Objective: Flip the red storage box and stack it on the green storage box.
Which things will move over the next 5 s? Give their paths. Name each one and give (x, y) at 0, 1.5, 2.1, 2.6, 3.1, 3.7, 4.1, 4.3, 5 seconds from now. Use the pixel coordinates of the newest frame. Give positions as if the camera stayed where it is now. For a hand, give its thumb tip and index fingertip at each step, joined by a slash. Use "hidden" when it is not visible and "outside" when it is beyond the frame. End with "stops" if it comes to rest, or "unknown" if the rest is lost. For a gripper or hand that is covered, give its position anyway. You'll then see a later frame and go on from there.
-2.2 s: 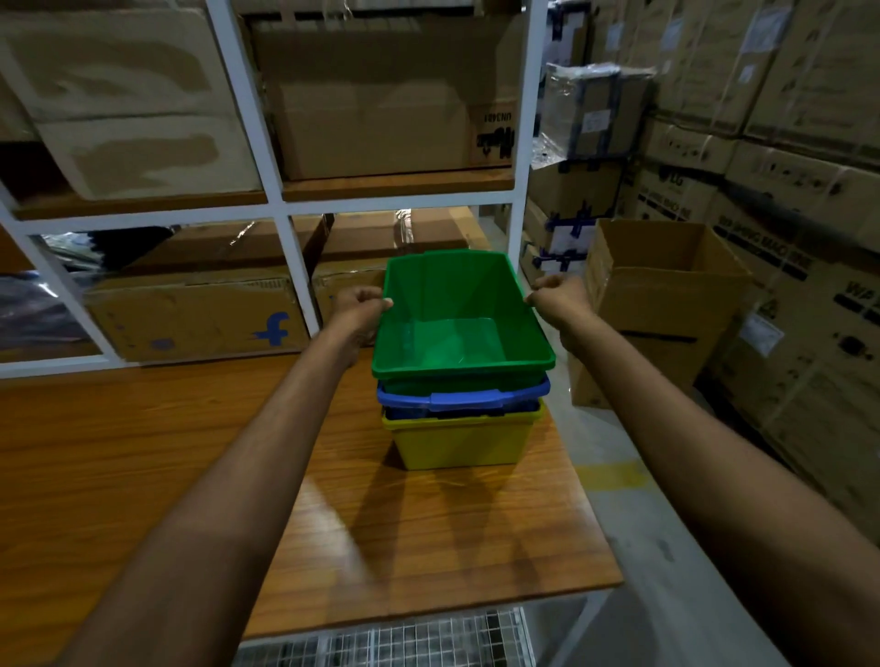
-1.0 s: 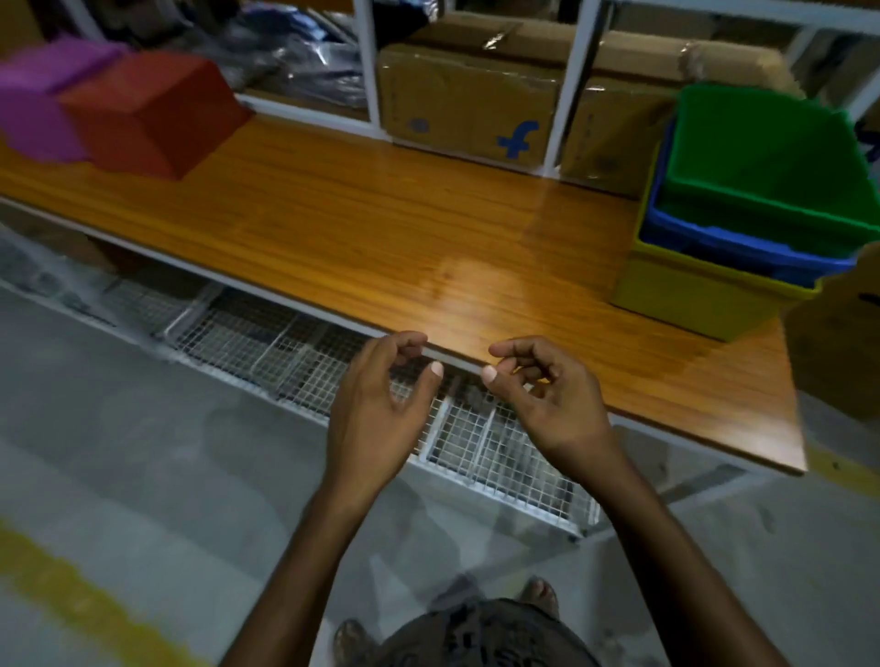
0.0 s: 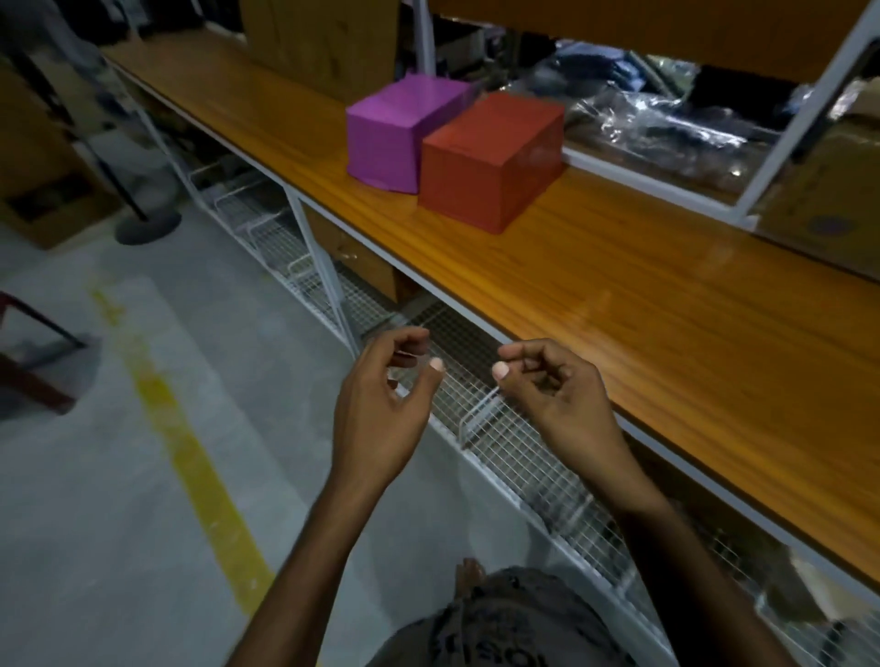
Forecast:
red plastic storage box: (492, 158) (470, 140) (472, 146) (463, 135) (483, 156) (495, 171) (541, 110) (541, 108) (521, 147)
left hand: (436, 359)/(427, 333) (422, 155)/(422, 148) (398, 77)/(413, 58) (418, 90)/(424, 83) (428, 123)/(448, 102) (445, 88)/(453, 102) (451, 67)/(450, 82) (452, 79)/(453, 63) (434, 47)/(435, 36)
right hand: (499, 369)/(500, 357) (441, 166)/(472, 138) (541, 82)/(552, 63) (451, 104)/(475, 59) (484, 109)/(491, 89) (520, 122)/(525, 123) (527, 124)/(543, 135) (525, 142)/(569, 147) (557, 78)/(573, 61)

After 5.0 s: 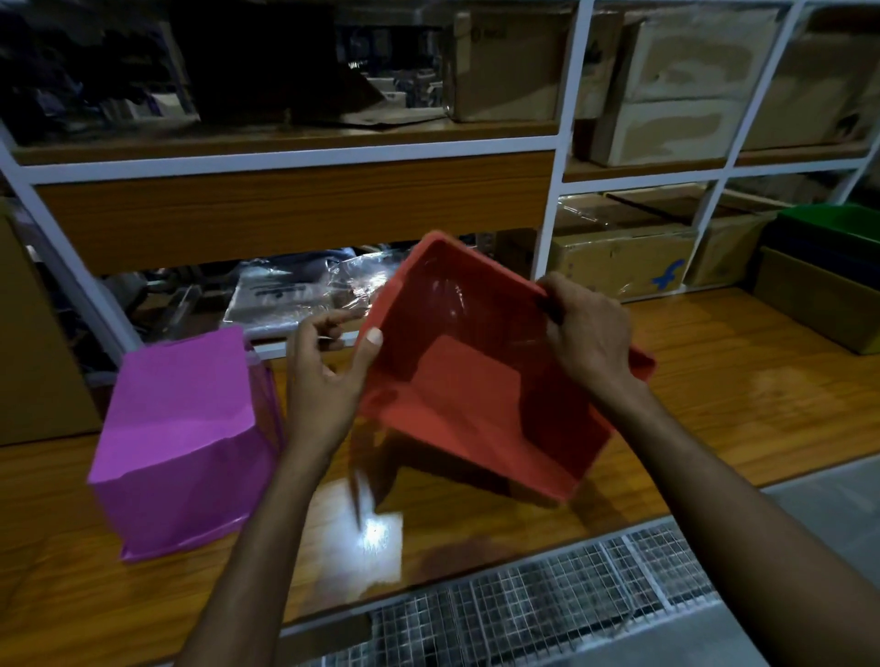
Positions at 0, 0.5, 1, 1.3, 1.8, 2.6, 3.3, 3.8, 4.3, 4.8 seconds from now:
red plastic storage box: (492, 369) (518, 343) (733, 409) outside outside outside outside outside outside outside
left hand: (372, 334)/(349, 321) (427, 360)/(425, 340) (598, 399)/(604, 381) (850, 500)/(865, 504) outside outside outside outside outside outside
right hand: (543, 304)/(539, 283) (600, 367)/(598, 337) (871, 475)/outside outside outside outside outside outside outside outside

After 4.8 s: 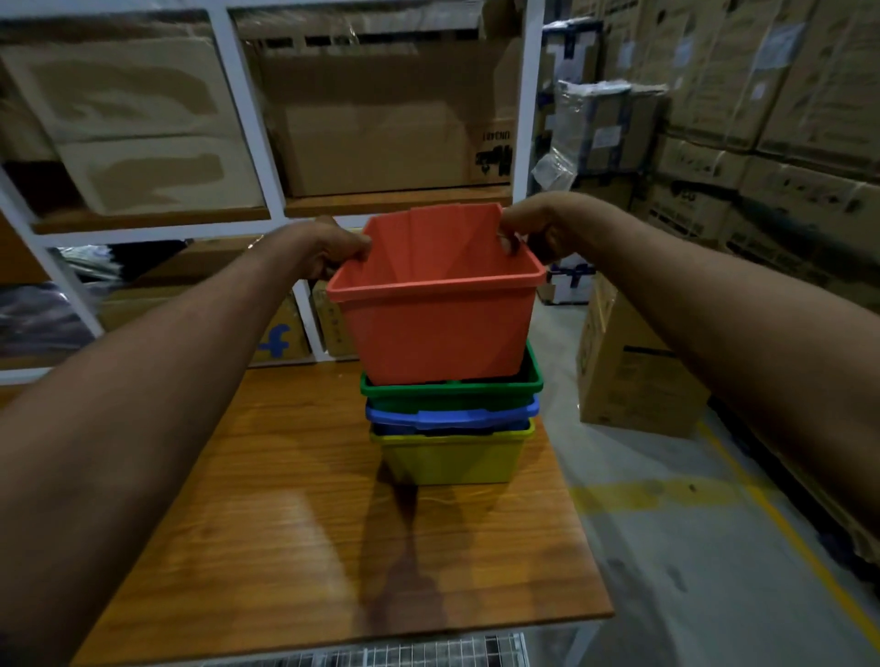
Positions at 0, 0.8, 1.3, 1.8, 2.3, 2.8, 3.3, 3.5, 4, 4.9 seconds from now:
red plastic storage box: (437, 292) (448, 318) (444, 242) (426, 207) (435, 233) (461, 175) (446, 159) (436, 190) (451, 304) (430, 337)
left hand: (370, 252)/(359, 257) (386, 308)/(379, 310) (312, 171)/(347, 209) (339, 162)/(345, 198) (325, 171)/(315, 194) (267, 131)/(276, 165) (351, 168)/(343, 163) (336, 171)/(339, 170) (374, 272)/(378, 278) (360, 323)/(352, 302)
right hand: (516, 255)/(498, 247) (516, 313)/(505, 309) (529, 226)/(510, 193) (491, 207)/(515, 193) (465, 181)/(456, 106) (538, 94)/(528, 77) (534, 149)/(531, 128) (522, 192)/(512, 170) (512, 276)/(507, 278) (497, 327)/(502, 311)

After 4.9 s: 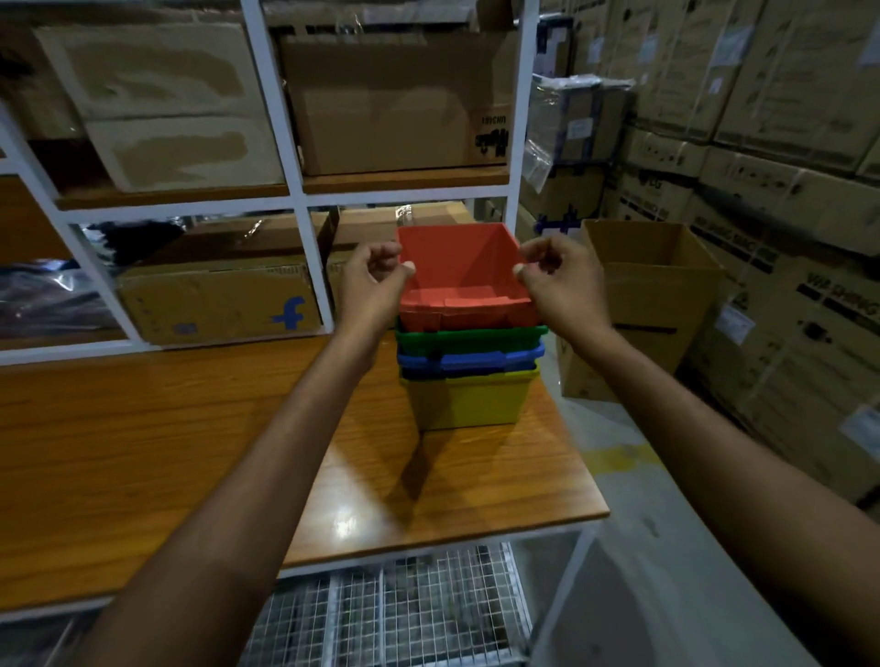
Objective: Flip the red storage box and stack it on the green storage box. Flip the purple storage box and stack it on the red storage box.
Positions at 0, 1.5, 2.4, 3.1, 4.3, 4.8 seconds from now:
right hand: (519, 268)/(522, 256) outside outside outside outside outside

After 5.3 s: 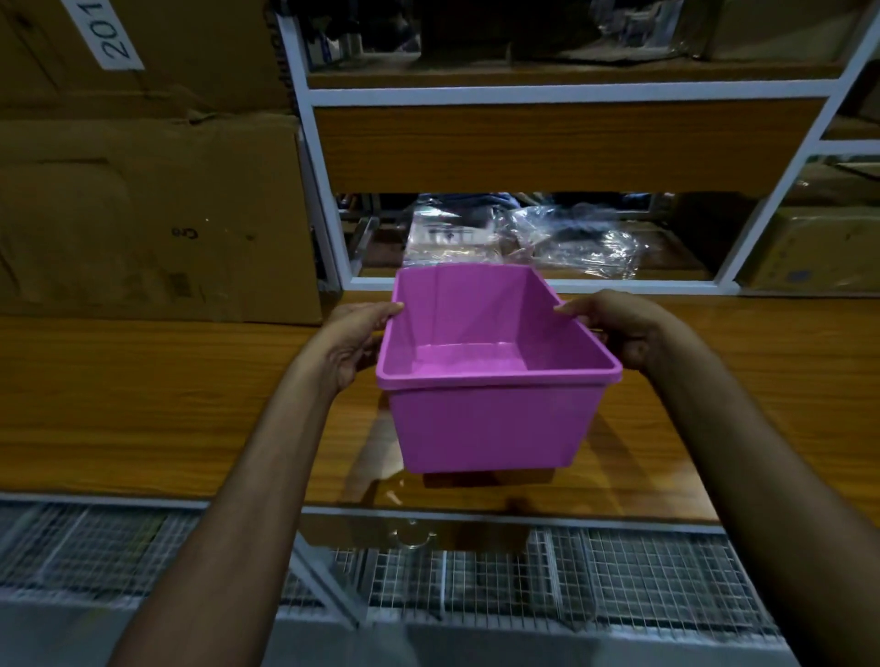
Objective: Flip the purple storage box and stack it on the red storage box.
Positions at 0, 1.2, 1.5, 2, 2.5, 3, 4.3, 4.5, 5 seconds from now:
purple plastic storage box: (488, 366) outside outside outside outside outside outside outside outside
left hand: (401, 311)/(405, 315) outside outside outside outside outside outside outside outside
right hand: (557, 315)/(554, 317) outside outside unknown

